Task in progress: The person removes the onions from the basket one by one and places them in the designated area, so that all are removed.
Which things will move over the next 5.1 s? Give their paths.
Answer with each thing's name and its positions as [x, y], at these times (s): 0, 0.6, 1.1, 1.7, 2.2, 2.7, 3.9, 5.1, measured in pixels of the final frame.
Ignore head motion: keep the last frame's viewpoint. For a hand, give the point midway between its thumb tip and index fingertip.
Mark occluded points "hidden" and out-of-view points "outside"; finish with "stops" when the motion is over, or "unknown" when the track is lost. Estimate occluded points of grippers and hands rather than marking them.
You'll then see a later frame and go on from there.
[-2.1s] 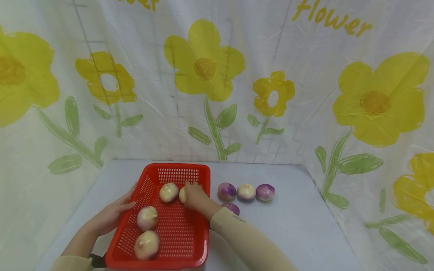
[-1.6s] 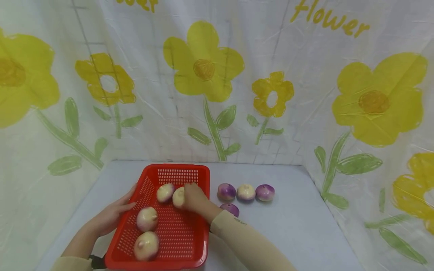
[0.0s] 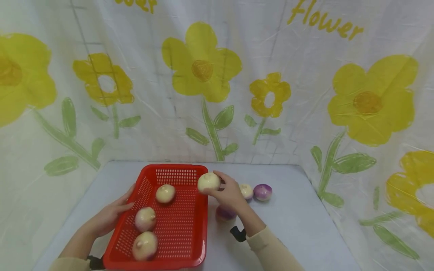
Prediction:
pale peeled onion: [209, 184] [232, 186] [247, 199] [248, 212] [248, 213] [247, 214] hidden [248, 214]
right hand: [205, 180] [231, 183] [245, 197] [246, 208] [247, 208] [252, 206] [210, 178] [163, 181]

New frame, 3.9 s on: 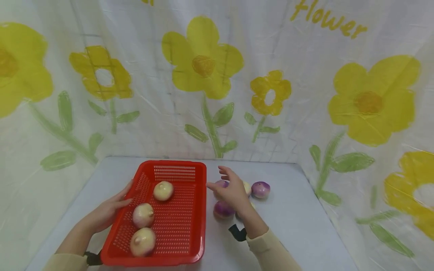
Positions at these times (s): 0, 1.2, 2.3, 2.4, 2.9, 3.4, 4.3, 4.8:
pale peeled onion: [163, 191] [163, 191] [162, 191] [162, 191] [162, 188] [165, 182] [184, 183] [194, 184]
right hand: [210, 175] [162, 178] [160, 186] [160, 187] [159, 186] [162, 179] [181, 181] [192, 181]

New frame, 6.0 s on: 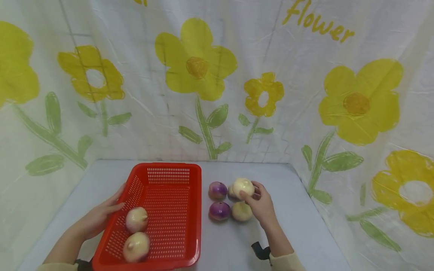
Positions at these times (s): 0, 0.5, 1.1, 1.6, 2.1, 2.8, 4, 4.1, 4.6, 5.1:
pale peeled onion: [243, 189] [261, 201] [262, 209] stops
right hand: [242, 186] [262, 200] [263, 206] [262, 208] [263, 206] [269, 194] [198, 178] [189, 178] [151, 189] [134, 199]

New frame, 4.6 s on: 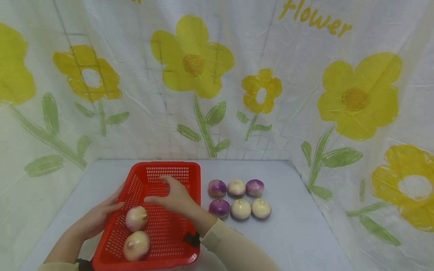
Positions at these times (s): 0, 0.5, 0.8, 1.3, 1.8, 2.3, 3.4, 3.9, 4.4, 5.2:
pinkish white onion: [136, 219] [136, 219] [136, 219] [135, 218] [141, 210] [149, 202] [199, 191] [213, 205] [216, 229] [218, 232]
right hand: [149, 188] [133, 198] [132, 205] [127, 218] [134, 207] [142, 199] [195, 187] [211, 203] [214, 225] [215, 228]

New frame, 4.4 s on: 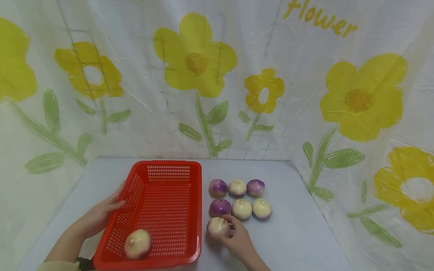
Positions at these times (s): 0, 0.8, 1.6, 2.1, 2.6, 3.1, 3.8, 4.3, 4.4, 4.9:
pinkish white onion: [218, 229] [220, 231] [217, 237] [220, 241] stops
right hand: [215, 225] [216, 228] [218, 227] [215, 206] [189, 197] [154, 198] [131, 217] [130, 231] [129, 233] [127, 237]

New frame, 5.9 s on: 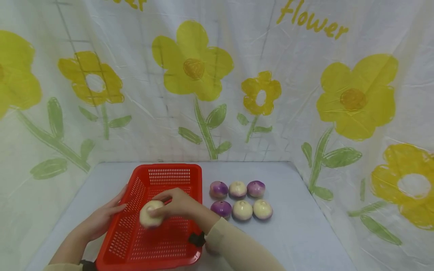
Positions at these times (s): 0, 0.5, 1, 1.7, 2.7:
large cream onion with purple tinge: [153, 215] [166, 208] [193, 203] [225, 209] [243, 232]
right hand: [148, 208] [163, 201] [192, 196] [225, 203] [242, 225]

